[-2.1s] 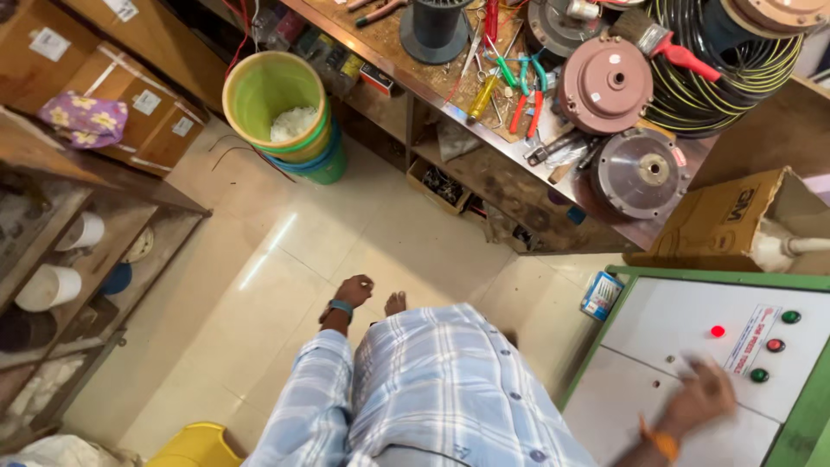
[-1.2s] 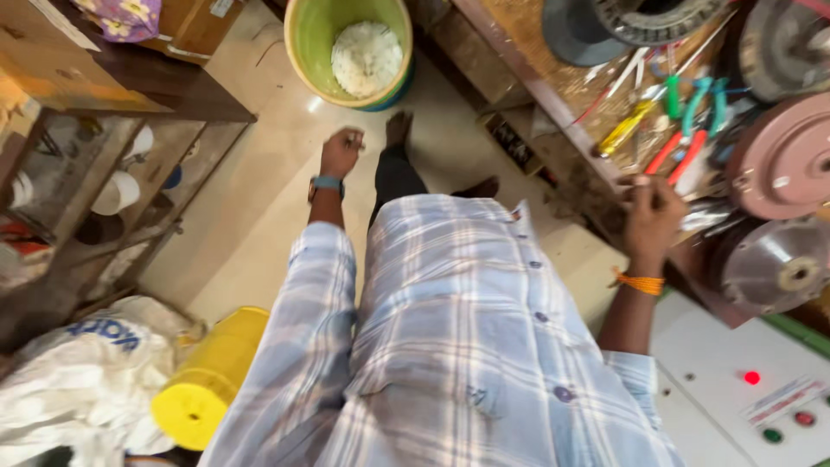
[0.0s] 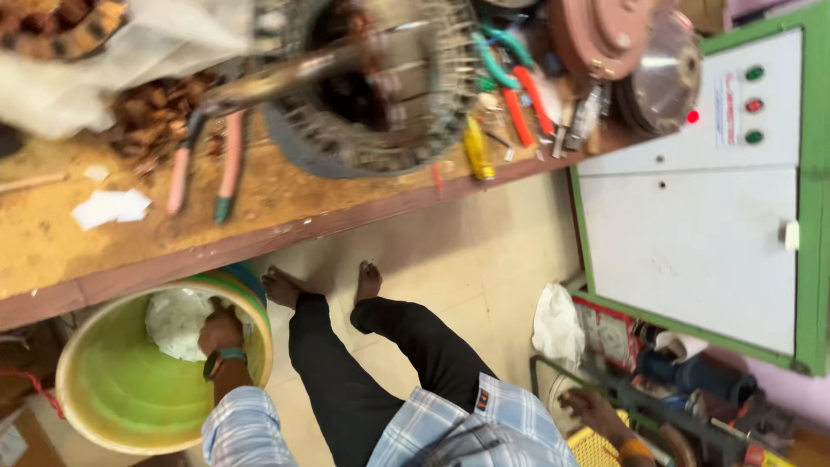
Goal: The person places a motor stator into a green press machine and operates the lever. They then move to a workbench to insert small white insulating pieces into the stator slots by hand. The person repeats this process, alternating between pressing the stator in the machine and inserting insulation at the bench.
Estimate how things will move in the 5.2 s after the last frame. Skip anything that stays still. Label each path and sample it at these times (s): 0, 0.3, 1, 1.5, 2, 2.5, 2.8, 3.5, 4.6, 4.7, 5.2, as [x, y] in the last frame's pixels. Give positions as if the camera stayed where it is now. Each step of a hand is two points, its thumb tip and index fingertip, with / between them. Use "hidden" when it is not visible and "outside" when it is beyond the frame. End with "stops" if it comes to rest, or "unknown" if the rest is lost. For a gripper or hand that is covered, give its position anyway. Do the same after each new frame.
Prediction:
copper-wound stator with shaft: [386, 62] [386, 62] [386, 62] [386, 62] [386, 62] [386, 62] [386, 62] [420, 72] [415, 92] [417, 92] [415, 121]
yellow-handled screwdriver: [476, 148] [476, 148] [476, 148] [527, 110] [505, 116] [583, 137] stops
bunch of white insulating pieces: hidden [244, 327] [456, 268] [551, 118] [556, 150] stops
small white insulating piece: hidden hidden hidden hidden hidden [525, 222] [557, 266] [450, 99] [416, 69] [418, 71] [431, 113]
left hand: [236, 288]/[209, 285] [247, 291]/[232, 300] [353, 232]/[341, 232] [413, 134]/[386, 111] [374, 227]/[370, 224] [543, 279]/[540, 226] [588, 295]/[589, 271] [416, 133]/[365, 88] [422, 148]/[383, 52] [424, 152]/[384, 53] [423, 160]/[372, 99]
right hand: [554, 383]/[548, 386] [528, 342]/[522, 346] [386, 163]/[386, 132] [498, 139]/[494, 127] [449, 145]/[444, 128] [517, 216]/[506, 204] [547, 259]/[540, 250] [462, 117]/[469, 107] [428, 66]/[430, 65] [429, 68]/[431, 66] [443, 114]/[442, 110]

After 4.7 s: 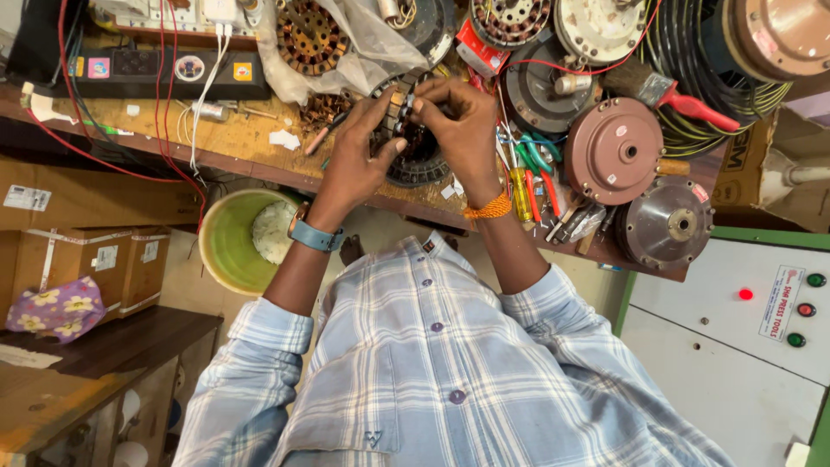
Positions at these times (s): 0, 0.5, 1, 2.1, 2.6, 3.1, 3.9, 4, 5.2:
copper-wound stator with shaft: [398, 108] [395, 123] [392, 111] [410, 120] [410, 120] [394, 106] [406, 109] stops
small white insulating piece: [410, 101] [405, 123] [405, 99] hidden hidden hidden hidden hidden hidden
small white insulating piece: hidden hidden hidden [413, 206] [414, 197] [404, 109] [419, 106] [420, 106] hidden
left hand: [403, 147]/[394, 85] [403, 153]/[381, 104] [401, 140]/[391, 83] [403, 208]/[404, 198] [398, 193]/[386, 169] [396, 123]/[389, 82] [418, 127]/[403, 81] [425, 126]/[403, 85] [407, 95]/[386, 93]
right hand: [416, 102]/[418, 102] [411, 126]/[412, 125] [410, 107]/[416, 104] [416, 209]/[413, 196] [422, 204]/[423, 199] [408, 109]/[412, 105] [418, 125]/[423, 104] [434, 146]/[442, 124] [485, 147]/[487, 134]

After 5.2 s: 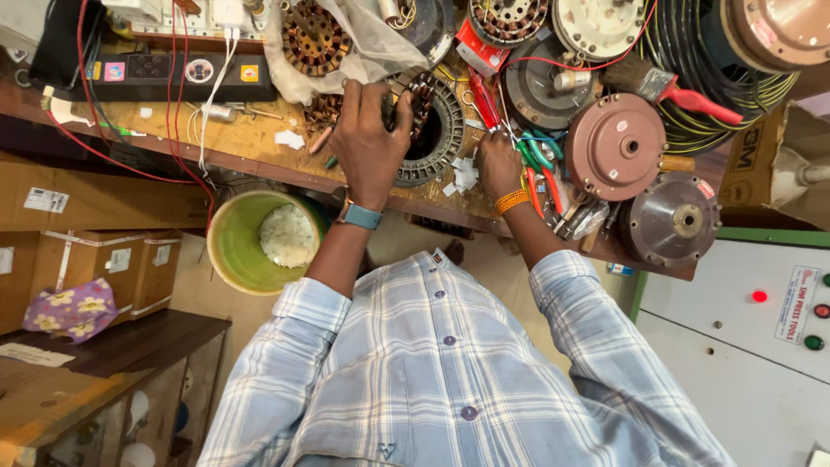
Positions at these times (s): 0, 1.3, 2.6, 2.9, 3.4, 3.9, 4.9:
copper-wound stator with shaft: [409, 104] [405, 117] [402, 105] [414, 104] [410, 122] [416, 113] [401, 120]
left hand: [406, 92]/[385, 91] [390, 206]/[377, 209] [414, 124]/[400, 73] [424, 99]/[407, 83] [403, 110]/[384, 99] [405, 100]/[389, 90] [423, 260]/[410, 242]
right hand: [488, 148]/[490, 135] [394, 214]/[398, 201] [414, 119]/[423, 101] [479, 190]/[478, 189] [495, 163]/[495, 157] [486, 155]/[489, 147] [413, 229]/[421, 227]

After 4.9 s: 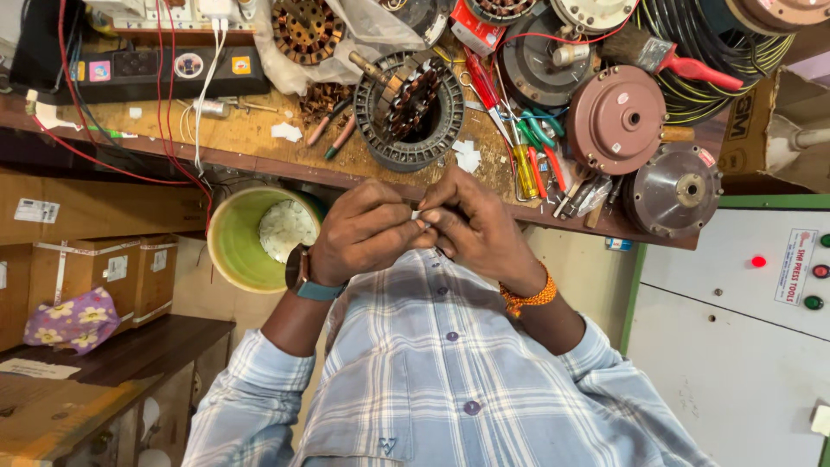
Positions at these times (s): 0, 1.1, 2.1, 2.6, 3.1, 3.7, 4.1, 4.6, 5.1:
copper-wound stator with shaft: [407, 97] [400, 92] [403, 86] [412, 98] [420, 110] [421, 87] [421, 94] stops
small white insulating piece: [418, 215] [404, 105] hidden hidden hidden hidden hidden hidden hidden
small white insulating piece: hidden hidden hidden hidden hidden [504, 135] [461, 190] [414, 199] [425, 162]
left hand: [436, 242]/[424, 224] [402, 125]/[383, 80] [417, 113]/[410, 59] unknown
right hand: [425, 210]/[433, 208] [407, 110]/[415, 105] [418, 100]/[419, 84] [490, 160]/[489, 159] [456, 136]/[450, 115] [507, 137]/[513, 122] [467, 185]/[470, 184] [414, 220]/[421, 193] [433, 173]/[438, 170]

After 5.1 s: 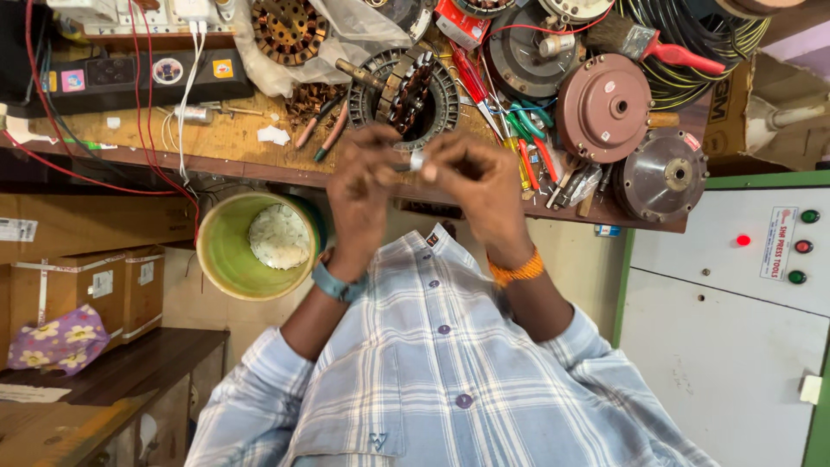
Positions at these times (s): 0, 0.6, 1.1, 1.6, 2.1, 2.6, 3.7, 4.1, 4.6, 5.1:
copper-wound stator with shaft: [406, 90] [401, 80] [396, 80] [410, 78] [409, 108] [395, 84] [407, 105] [404, 82] [405, 90] [405, 90]
small white insulating piece: [416, 160] [404, 67] hidden hidden hidden hidden hidden hidden hidden hidden
small white insulating piece: hidden hidden hidden hidden hidden hidden hidden hidden [461, 176] [422, 204]
left hand: [401, 161]/[400, 157] [395, 106]/[392, 61] [403, 106]/[398, 58] [428, 89]/[401, 51] [411, 99]/[391, 86] [402, 111]/[388, 61] [406, 93]/[388, 83] [405, 90]/[385, 71] [437, 181]/[429, 137] [437, 215]/[409, 217]
right hand: [425, 170]/[430, 167] [413, 82]/[421, 76] [414, 85]/[417, 77] [455, 112]/[458, 95] [472, 175]/[470, 173] [405, 92]/[409, 76] [450, 185]/[444, 167] [440, 209]/[429, 194] [467, 178]/[466, 170] [426, 220]/[432, 208]

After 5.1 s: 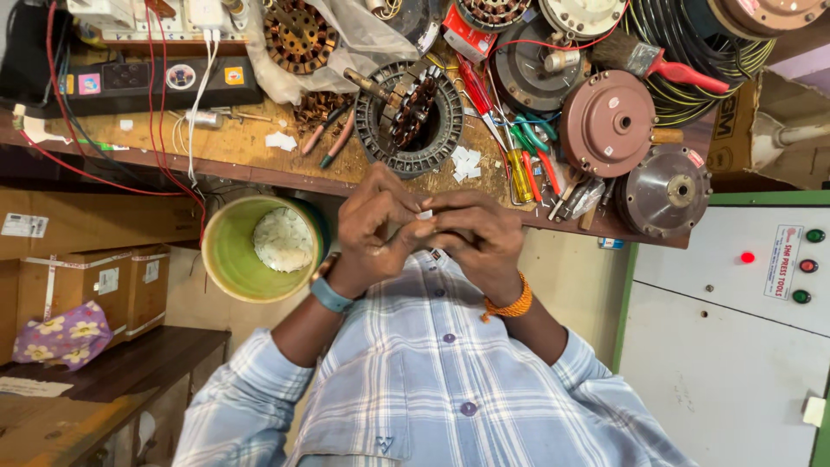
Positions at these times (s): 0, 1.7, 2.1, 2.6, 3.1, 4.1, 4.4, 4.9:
copper-wound stator with shaft: [410, 104] [422, 121] [422, 108] [413, 111] [418, 107] [397, 107] [394, 97] [408, 99]
small white insulating piece: hidden hidden hidden [497, 138] [454, 191] [397, 116] [402, 80] hidden
left hand: [438, 225]/[411, 226] [407, 114]/[401, 113] [407, 103]/[391, 82] [400, 109]/[386, 84] [453, 216]/[459, 178] [395, 138]/[380, 100] [396, 116]/[390, 77] [414, 111]/[393, 72]
right hand: [427, 230]/[434, 219] [476, 176]/[478, 172] [454, 146]/[456, 134] [488, 138]/[491, 121] [463, 190]/[463, 178] [406, 119]/[412, 116] [407, 94]/[416, 92] [437, 133]/[436, 113]

